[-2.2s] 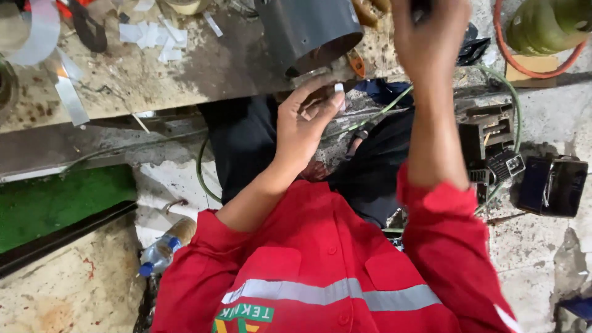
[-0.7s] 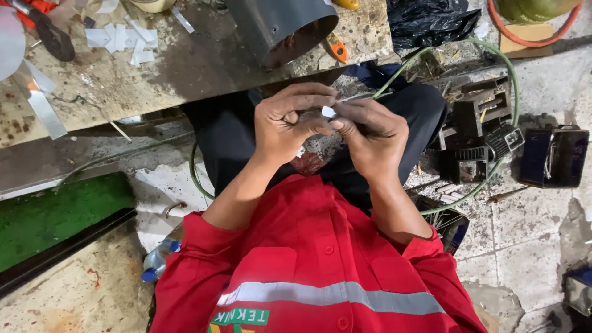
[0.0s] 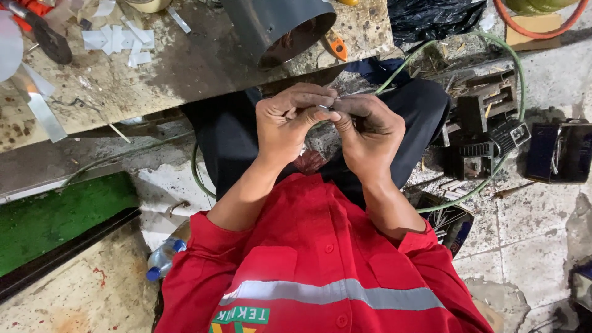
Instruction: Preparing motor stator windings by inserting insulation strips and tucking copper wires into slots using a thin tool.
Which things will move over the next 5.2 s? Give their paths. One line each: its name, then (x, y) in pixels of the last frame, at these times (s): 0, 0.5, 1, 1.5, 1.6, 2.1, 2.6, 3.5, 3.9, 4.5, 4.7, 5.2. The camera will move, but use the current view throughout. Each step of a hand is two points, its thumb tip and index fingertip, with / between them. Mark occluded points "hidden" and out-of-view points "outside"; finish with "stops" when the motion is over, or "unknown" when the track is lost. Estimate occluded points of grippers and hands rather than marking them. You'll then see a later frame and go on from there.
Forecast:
gray cylindrical motor stator with copper windings: (282, 25) (282, 25) (282, 25) (282, 25) (282, 25) (295, 19) (296, 31) outside outside outside outside outside
small white insulation strip: (324, 107) (332, 110) (330, 106) (331, 95) (348, 64) (339, 17) hidden hidden hidden hidden hidden hidden
left hand: (335, 110)/(330, 105) (340, 116)/(335, 100) (337, 108)/(330, 101) (330, 95)/(328, 87) (331, 93)/(319, 80) (322, 11)/outside unknown
right hand: (337, 104)/(336, 102) (335, 110)/(338, 99) (339, 106)/(336, 101) (331, 93)/(336, 93) (344, 68)/(350, 69) (348, 25)/(354, 12) (336, 21)/(335, 13) (294, 63)/(319, 21) (295, 56)/(310, 27) (304, 62)/(318, 27) (308, 68)/(312, 33) (297, 52)/(322, 0)

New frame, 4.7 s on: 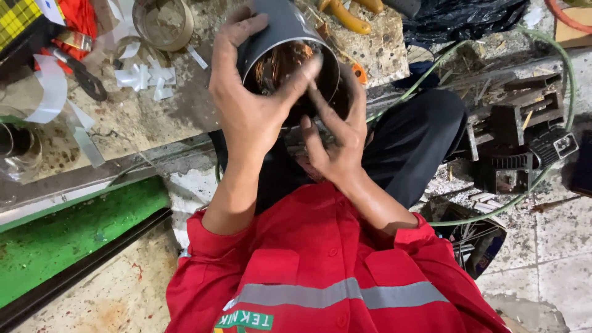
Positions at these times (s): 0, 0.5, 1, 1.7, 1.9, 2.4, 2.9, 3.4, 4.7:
gray cylindrical motor stator with copper windings: (287, 52) (282, 50) (283, 56) (290, 59) (293, 60) (293, 59) (294, 59) (295, 63) (297, 58)
left hand: (303, 58)/(260, 22) (298, 63)/(261, 20) (275, 64)/(264, 25) (266, 152)/(297, 33) (279, 148)/(295, 33) (288, 153)/(296, 35) (296, 149)/(295, 45) (305, 145)/(294, 57) (308, 161)/(287, 67)
right hand: (309, 114)/(312, 82) (295, 105)/(319, 55) (284, 114)/(318, 55) (262, 128)/(320, 55) (264, 129)/(313, 61) (266, 129)/(316, 53) (274, 134)/(318, 57) (276, 137)/(323, 65) (277, 133)/(308, 86)

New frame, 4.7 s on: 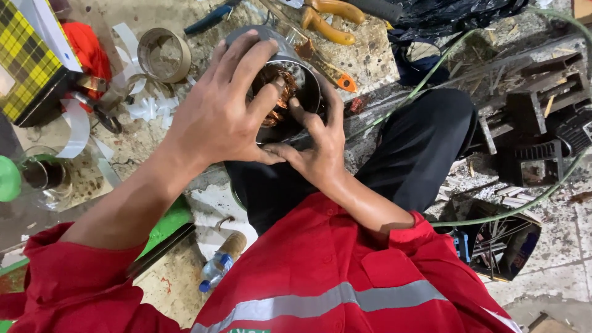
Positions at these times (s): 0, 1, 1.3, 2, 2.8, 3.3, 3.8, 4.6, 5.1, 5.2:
left hand: (297, 173)/(269, 88) (285, 78)/(262, 53) (278, 85)/(251, 52) (291, 98)/(268, 63) (286, 99)/(263, 64) (292, 101)/(265, 62) (280, 104)/(253, 57) (284, 108)/(255, 62) (286, 108)/(257, 64) (287, 108)/(259, 64)
right hand: (268, 149)/(293, 102) (303, 113)/(303, 97) (311, 117)/(312, 101) (296, 103)/(293, 58) (299, 100)/(314, 64) (306, 108)/(313, 70) (307, 100)/(307, 93) (301, 84)/(302, 90) (307, 85)/(308, 92) (303, 85)/(308, 90)

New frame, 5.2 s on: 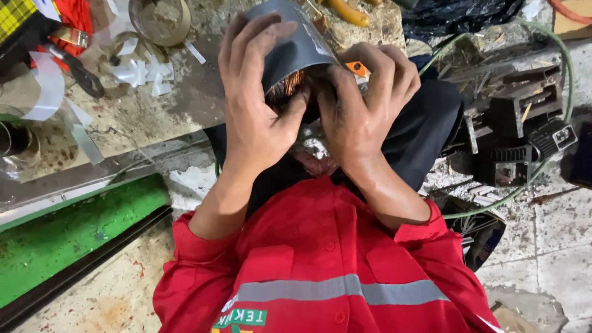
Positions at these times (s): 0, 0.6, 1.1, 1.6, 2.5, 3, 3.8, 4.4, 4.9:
left hand: (308, 88)/(284, 36) (304, 81)/(289, 36) (294, 77)/(289, 34) (293, 72)/(283, 36) (301, 69)/(288, 35) (312, 64)/(287, 26) (301, 78)/(289, 30) stops
right hand: (325, 65)/(330, 72) (322, 75)/(330, 75) (319, 79)/(333, 79) (324, 80)/(339, 77) (326, 82)/(341, 77) (318, 99)/(325, 100) (322, 78)/(335, 75) (323, 94)/(327, 91) (313, 73)/(325, 58)

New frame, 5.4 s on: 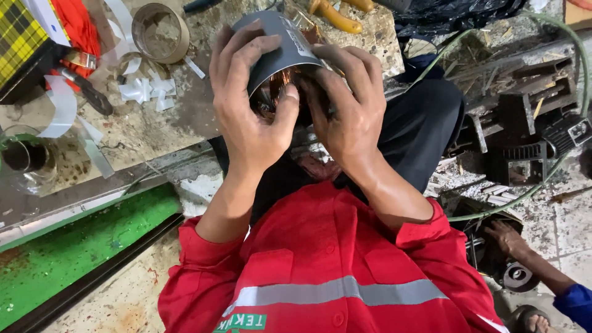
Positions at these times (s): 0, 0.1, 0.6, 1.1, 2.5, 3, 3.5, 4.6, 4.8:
long thin bamboo stick: hidden hidden hidden hidden hidden hidden hidden (446, 97) (355, 120)
left hand: (291, 85)/(275, 44) (285, 88)/(275, 45) (285, 84)/(277, 50) (285, 84)/(276, 51) (276, 95)/(266, 46) (298, 87)/(271, 45) (284, 91)/(274, 43) (302, 82)/(275, 44) (303, 81)/(281, 48)
right hand: (303, 72)/(313, 69) (307, 74)/(312, 70) (316, 79)/(315, 75) (310, 79)/(316, 79) unknown

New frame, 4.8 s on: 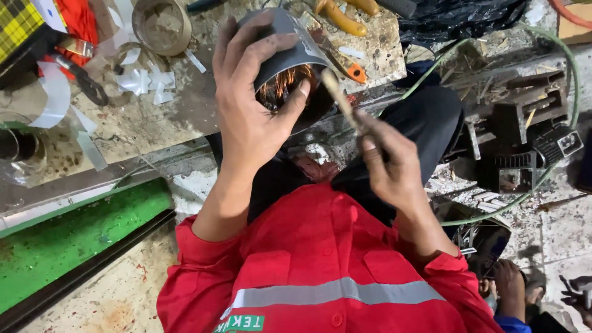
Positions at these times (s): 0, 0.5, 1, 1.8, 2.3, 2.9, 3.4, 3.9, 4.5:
long thin bamboo stick: (356, 120) (352, 129) (351, 124) (351, 127) (356, 142) (386, 131) (474, 146) (456, 168) (449, 153)
left hand: (308, 78)/(287, 43) (311, 77)/(293, 49) (313, 80)/(295, 52) (313, 78)/(291, 46) (316, 80)/(296, 51) (315, 66)/(284, 34) (297, 71)/(286, 26) (301, 57)/(288, 31) (303, 55)/(288, 31)
right hand: (365, 139)/(364, 111) (359, 140)/(350, 114) (360, 132)/(345, 106) (360, 140)/(348, 110) (365, 145)/(348, 118) (397, 138)/(382, 121) (493, 151)/(501, 146) (443, 162)/(461, 154) (402, 124)/(386, 115)

